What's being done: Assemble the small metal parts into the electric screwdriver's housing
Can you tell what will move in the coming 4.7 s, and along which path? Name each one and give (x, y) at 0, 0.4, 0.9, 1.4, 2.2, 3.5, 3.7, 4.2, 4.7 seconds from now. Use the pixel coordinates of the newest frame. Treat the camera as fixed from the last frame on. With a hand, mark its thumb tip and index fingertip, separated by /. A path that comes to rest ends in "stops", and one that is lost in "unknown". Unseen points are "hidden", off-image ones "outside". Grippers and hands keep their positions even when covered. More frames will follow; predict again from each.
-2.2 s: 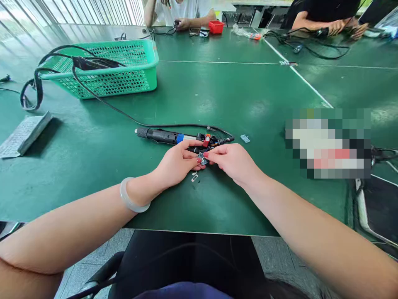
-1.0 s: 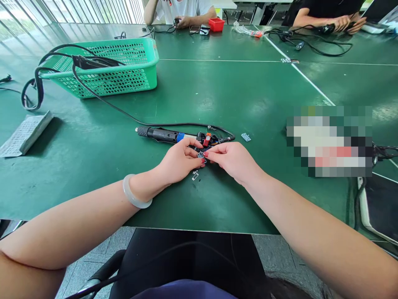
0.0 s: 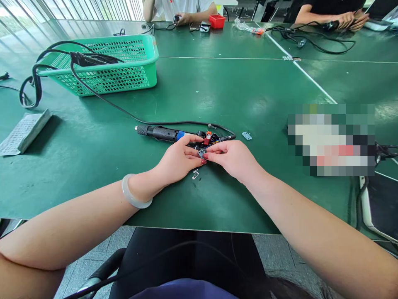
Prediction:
left hand: (205, 162)/(203, 142) (205, 164)/(203, 145) (208, 163)/(204, 145) (206, 162)/(202, 146) (207, 162)/(204, 144) (207, 161)/(207, 149) (204, 162)/(206, 149) (206, 161)/(205, 153) (206, 163)/(206, 150)

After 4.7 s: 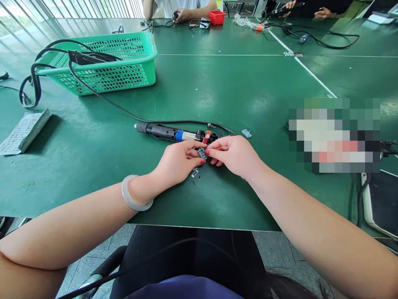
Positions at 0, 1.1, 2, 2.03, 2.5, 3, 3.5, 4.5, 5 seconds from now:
left hand: (205, 161)/(206, 147) (205, 156)/(202, 150) (205, 155)/(204, 147) (205, 154)/(204, 147) (197, 151)/(204, 144) (197, 149)/(202, 144) (198, 149)/(205, 145) (199, 149)/(205, 145) (195, 147)/(200, 143)
right hand: (205, 152)/(205, 153) (206, 150)/(203, 154) (206, 148)/(204, 154) (206, 148)/(205, 154) (203, 166)/(197, 165) (198, 167)/(195, 170) (207, 150)/(202, 152) (211, 148)/(201, 146) (198, 165)/(199, 166)

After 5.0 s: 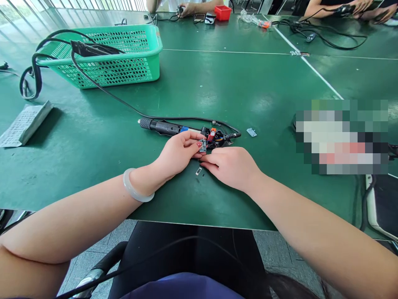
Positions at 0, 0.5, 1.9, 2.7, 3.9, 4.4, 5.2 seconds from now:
small switch block with metal contacts: (203, 146) (204, 148) (205, 152) (206, 152) (208, 154) (211, 154) (219, 151)
left hand: (200, 144)/(205, 140) (201, 146)/(207, 142) (207, 149)/(212, 146) (207, 149)/(211, 146) (209, 154)/(209, 150) (210, 154)/(211, 149) (219, 147)/(210, 148)
right hand: (203, 162)/(203, 163) (209, 157)/(207, 159) (213, 150)/(209, 155) (216, 149)/(209, 154) (221, 153)/(223, 154) (217, 155)/(216, 156) (221, 151)/(221, 151)

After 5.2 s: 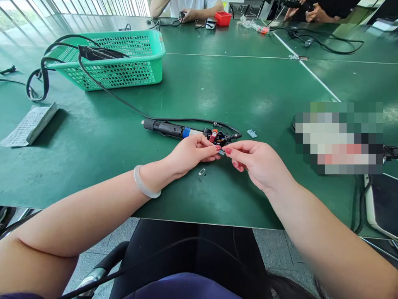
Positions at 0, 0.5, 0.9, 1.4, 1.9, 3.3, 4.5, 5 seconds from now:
small switch block with metal contacts: (221, 151) (220, 150) (218, 151) (216, 153) (216, 154) (213, 157) stops
small rectangular metal bracket: (202, 172) (202, 172) (202, 172) (202, 172) (202, 172) (202, 172) (207, 163) hidden
left hand: (221, 147)/(212, 148) (219, 146)/(209, 148) (220, 145)/(210, 149) (218, 156)/(211, 149) (218, 157)/(212, 151) (202, 165)/(197, 157) (202, 160)/(204, 164) (208, 154)/(212, 150)
right hand: (223, 150)/(223, 151) (221, 148)/(220, 147) (217, 151)/(219, 151) (217, 157)/(219, 155) (218, 158)/(216, 156) (220, 162)/(216, 157) stops

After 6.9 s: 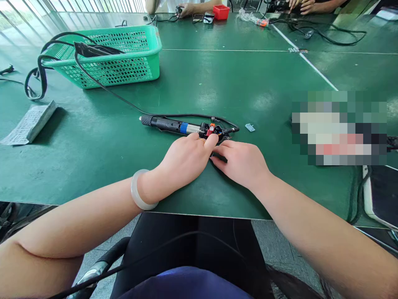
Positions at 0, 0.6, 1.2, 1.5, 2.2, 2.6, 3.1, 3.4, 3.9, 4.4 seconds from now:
left hand: (204, 147)/(209, 142) (203, 149)/(206, 137) (205, 148)/(206, 141) (204, 146)/(206, 146) (209, 151)/(208, 153) (210, 150)/(207, 150) (206, 150)/(206, 152) (206, 149)/(205, 153) (207, 155)/(204, 143) (209, 154)/(206, 150)

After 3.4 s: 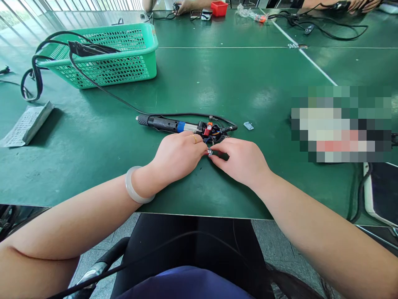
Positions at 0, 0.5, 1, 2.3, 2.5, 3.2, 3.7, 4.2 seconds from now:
black and blue electric screwdriver: (182, 127) (182, 127) (182, 127) (182, 127) (182, 127) (182, 127) (179, 131) (151, 139)
small switch block with metal contacts: (209, 152) (206, 151) (210, 151) (209, 152) (210, 150) (202, 145) hidden hidden
small rectangular metal bracket: (209, 151) (206, 150) (210, 150) (209, 151) (210, 150) (202, 145) hidden hidden
left hand: (203, 149)/(202, 152) (204, 154)/(201, 143) (206, 154)/(204, 149) (207, 155)/(203, 151) (206, 156)/(203, 150) (207, 148)/(203, 146) (193, 151)/(194, 147) (136, 171)/(142, 173)
right hand: (211, 155)/(210, 153) (212, 155)/(211, 153) (215, 154)/(211, 151) (216, 154)/(211, 151) (215, 154)/(211, 150) (205, 154)/(208, 156) (214, 149)/(218, 130) (172, 176)/(172, 176)

